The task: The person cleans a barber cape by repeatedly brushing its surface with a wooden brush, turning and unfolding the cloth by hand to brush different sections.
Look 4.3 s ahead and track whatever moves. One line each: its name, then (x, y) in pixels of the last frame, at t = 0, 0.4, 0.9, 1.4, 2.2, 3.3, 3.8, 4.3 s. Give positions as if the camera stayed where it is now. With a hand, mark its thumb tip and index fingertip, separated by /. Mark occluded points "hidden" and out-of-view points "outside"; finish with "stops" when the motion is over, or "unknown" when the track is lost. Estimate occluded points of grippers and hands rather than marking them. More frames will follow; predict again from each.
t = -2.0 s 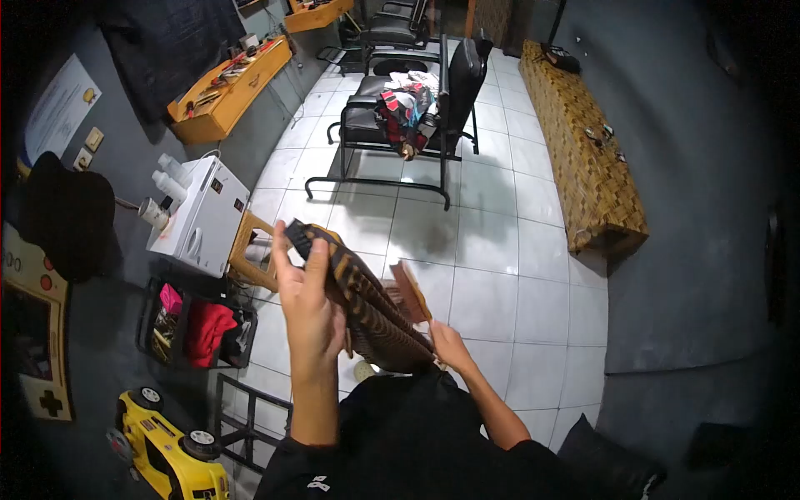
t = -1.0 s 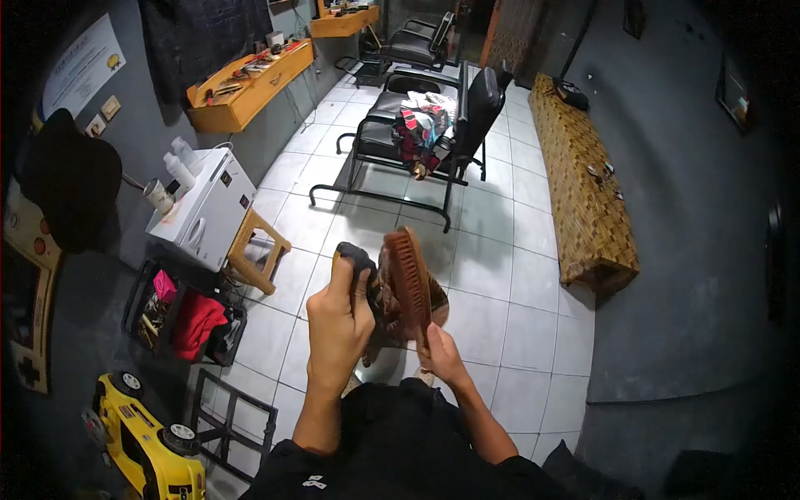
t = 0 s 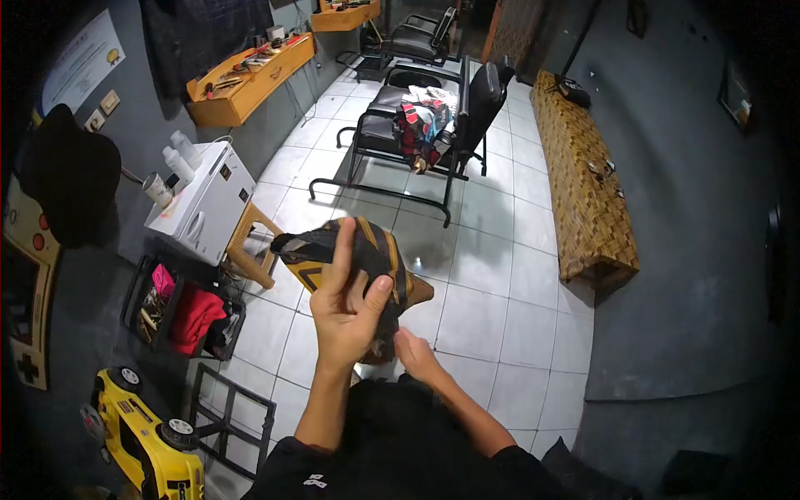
brown and gold striped barber cape: (372, 265) (386, 282) (362, 243) (368, 247) (337, 267) (393, 321) (386, 353) (379, 310)
wooden hand brush: (425, 338) (428, 318) (400, 335) (441, 269) (403, 269) (437, 296) (458, 366) (504, 225)
left hand: (386, 280)/(347, 223) (386, 279)/(318, 216) (401, 276)/(334, 209) (407, 274)/(331, 223) (385, 264)/(304, 238) (395, 330)/(386, 304) (308, 367)/(310, 344) (272, 244)/(273, 225)
right hand: (398, 336)/(396, 342) (441, 342)/(441, 352) (409, 360)/(416, 363) (439, 323)/(423, 337) (403, 337)/(395, 330) (415, 357)/(420, 341) (490, 383)/(488, 375) (505, 278)/(504, 268)

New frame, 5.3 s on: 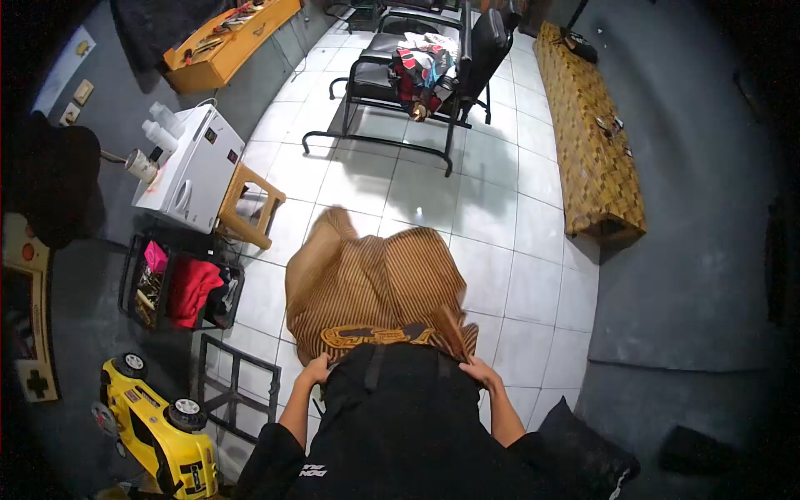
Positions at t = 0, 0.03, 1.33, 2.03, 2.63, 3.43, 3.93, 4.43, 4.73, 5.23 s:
brown and gold striped barber cape: (378, 290) (378, 292) (366, 313) (390, 276) (393, 303) (404, 295) (398, 231) (398, 287) (395, 319) (397, 277)
wooden hand brush: (451, 335) (446, 338) (459, 323) (448, 355) (526, 250) (461, 336) (601, 341) (454, 344) (485, 267) (453, 320)
left hand: (339, 371)/(329, 360) (337, 371)/(328, 361) (321, 331)/(318, 326) (335, 372)/(334, 371) (301, 285)/(302, 273) (324, 355)/(322, 345) (289, 258)/(262, 249) (322, 360)/(326, 351) (311, 298)/(312, 286) (333, 351)/(342, 338)
right hand: (460, 366)/(455, 362) (458, 368)/(453, 365) (471, 353)/(470, 350) (461, 379)/(465, 379) (511, 297)/(513, 284) (468, 366)/(470, 370) (544, 273)/(557, 255) (464, 372)/(471, 374) (490, 313)/(490, 303) (469, 357)/(469, 344)

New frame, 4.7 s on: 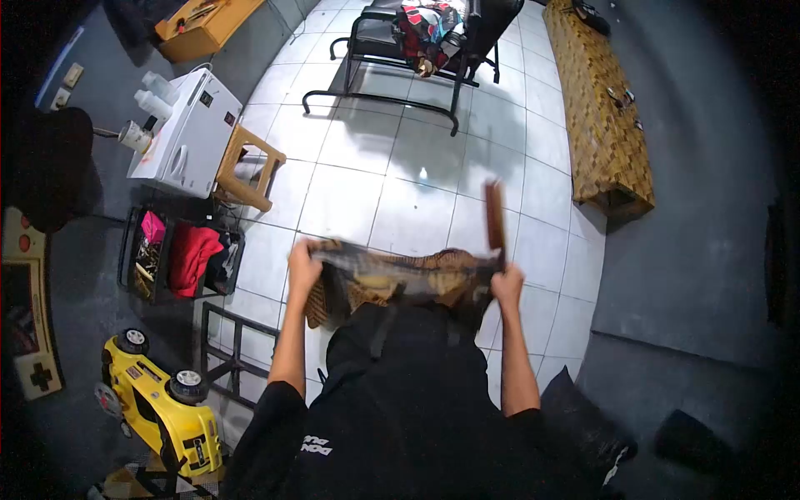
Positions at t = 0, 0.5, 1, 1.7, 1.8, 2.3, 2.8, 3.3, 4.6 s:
brown and gold striped barber cape: (400, 278) (403, 233) (403, 258) (394, 287) (392, 289) (389, 288) (387, 285) (395, 239) (413, 273)
wooden hand brush: (495, 225) (460, 280) (494, 264) (472, 297) (463, 308) (468, 308) (473, 267) (511, 205) (550, 213)
left hand: (311, 256)/(312, 243) (335, 312)/(344, 299) (323, 290)/(327, 276) (335, 321)/(336, 329) (341, 329)/(341, 333) (340, 328)/(346, 337) (328, 300)/(327, 298) (290, 232)/(296, 220) (298, 277)/(296, 250)
right hand: (500, 273)/(500, 263) (476, 320)/(476, 306) (500, 312)/(499, 297) (480, 327)/(468, 334) (469, 336)/(464, 346) (463, 337)/(460, 341) (474, 297)/(476, 301) (520, 250)/(518, 240) (551, 258)/(557, 251)

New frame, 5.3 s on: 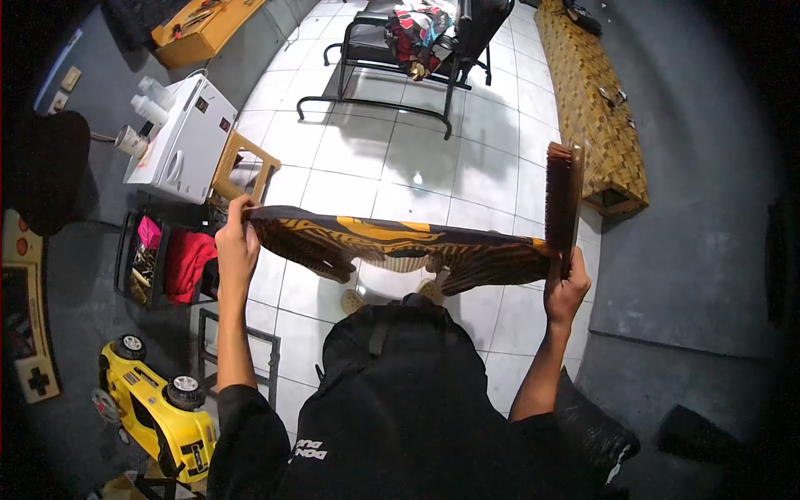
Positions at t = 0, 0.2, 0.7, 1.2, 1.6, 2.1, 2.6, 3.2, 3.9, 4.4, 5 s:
brown and gold striped barber cape: (398, 240) (402, 237) (408, 254) (387, 238) (395, 237) (430, 232) (464, 235) (508, 232) (456, 230) (354, 187) (335, 182)
wooden hand brush: (564, 206) (561, 210) (561, 212) (542, 206) (531, 192) (488, 205) (608, 207) (476, 214) (449, 198) (417, 164) (389, 165)
left hand: (249, 225)/(251, 206) (245, 215)/(255, 205) (282, 264)/(283, 238) (227, 220)/(230, 197) (259, 221)/(260, 216) (373, 257)/(387, 248) (309, 216)/(304, 206) (474, 272)/(476, 260) (434, 226)/(439, 228) (378, 196)/(379, 190) (357, 185)/(368, 180)
right hand: (557, 249)/(559, 252) (557, 251)/(557, 256) (565, 273)/(561, 256) (559, 268)/(555, 252) (534, 245)/(532, 237) (466, 250)/(461, 252) (581, 234)/(576, 238) (490, 264)/(490, 257) (447, 255)/(467, 241) (420, 216)/(424, 202) (400, 219)/(393, 200)

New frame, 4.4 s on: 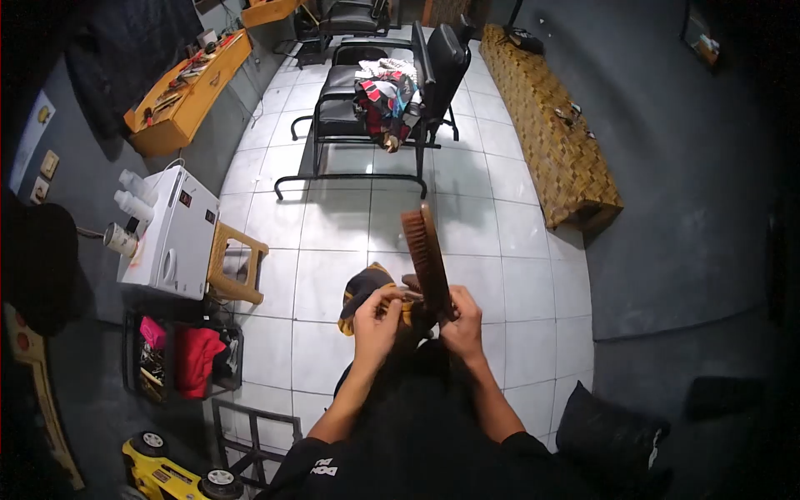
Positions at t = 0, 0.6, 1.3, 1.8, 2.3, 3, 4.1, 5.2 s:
brown and gold striped barber cape: (375, 294) (356, 292) (471, 239) (502, 222) (533, 212) (545, 230) (510, 226) (510, 226)
wooden hand brush: (428, 262) (402, 268) (512, 211) (485, 293) (467, 293) (489, 230) (479, 328) (514, 278)
left hand: (400, 300)/(398, 294) (378, 292)/(387, 285) (461, 218)/(473, 213) (461, 185)/(473, 182) (506, 181)/(516, 182) (539, 212)/(528, 226) (465, 176)/(497, 181) (506, 186)/(490, 184)
right hand: (439, 309)/(440, 296) (422, 316)/(413, 300) (502, 266)/(483, 271) (489, 313)/(484, 322) (477, 313)/(477, 312) (503, 275)/(495, 275) (484, 332)/(485, 338) (515, 288)/(512, 295)

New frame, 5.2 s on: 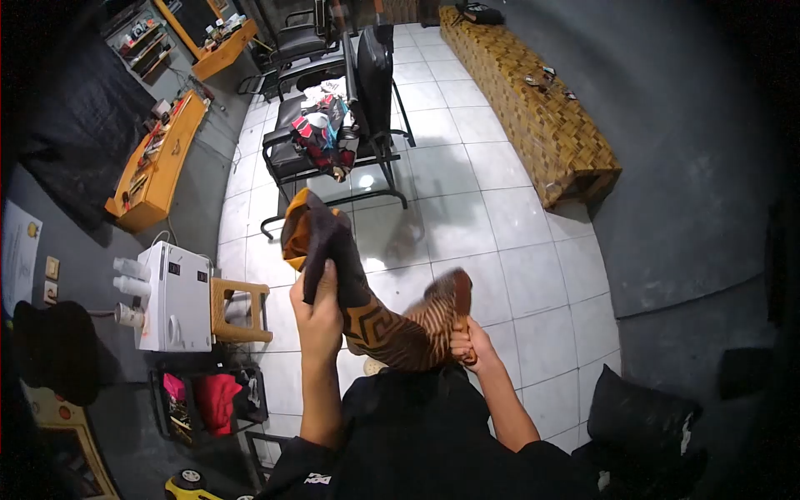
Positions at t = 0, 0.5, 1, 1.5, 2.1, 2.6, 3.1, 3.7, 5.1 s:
brown and gold striped barber cape: (356, 300) (368, 295) (324, 311) (311, 312) (362, 333) (371, 325) (397, 308) (349, 307) (300, 316)
wooden hand brush: (461, 306) (419, 332) (487, 356) (493, 330) (455, 229) (490, 232) (536, 275) (459, 299) (410, 340)
left hand: (331, 262)/(335, 252) (318, 283)/(326, 271) (237, 287)/(238, 266) (228, 291)/(229, 270) (339, 347)/(354, 329) (331, 325)/(353, 292) (376, 285)/(381, 276) (299, 275)/(311, 257) (244, 289)/(237, 266)
right hand: (466, 316)/(459, 327) (416, 328)/(416, 317) (486, 362)/(482, 371) (486, 350)/(490, 354) (394, 308)/(389, 285) (419, 297)/(413, 291) (459, 334)/(445, 340) (467, 313)/(460, 332) (428, 350)/(431, 344)

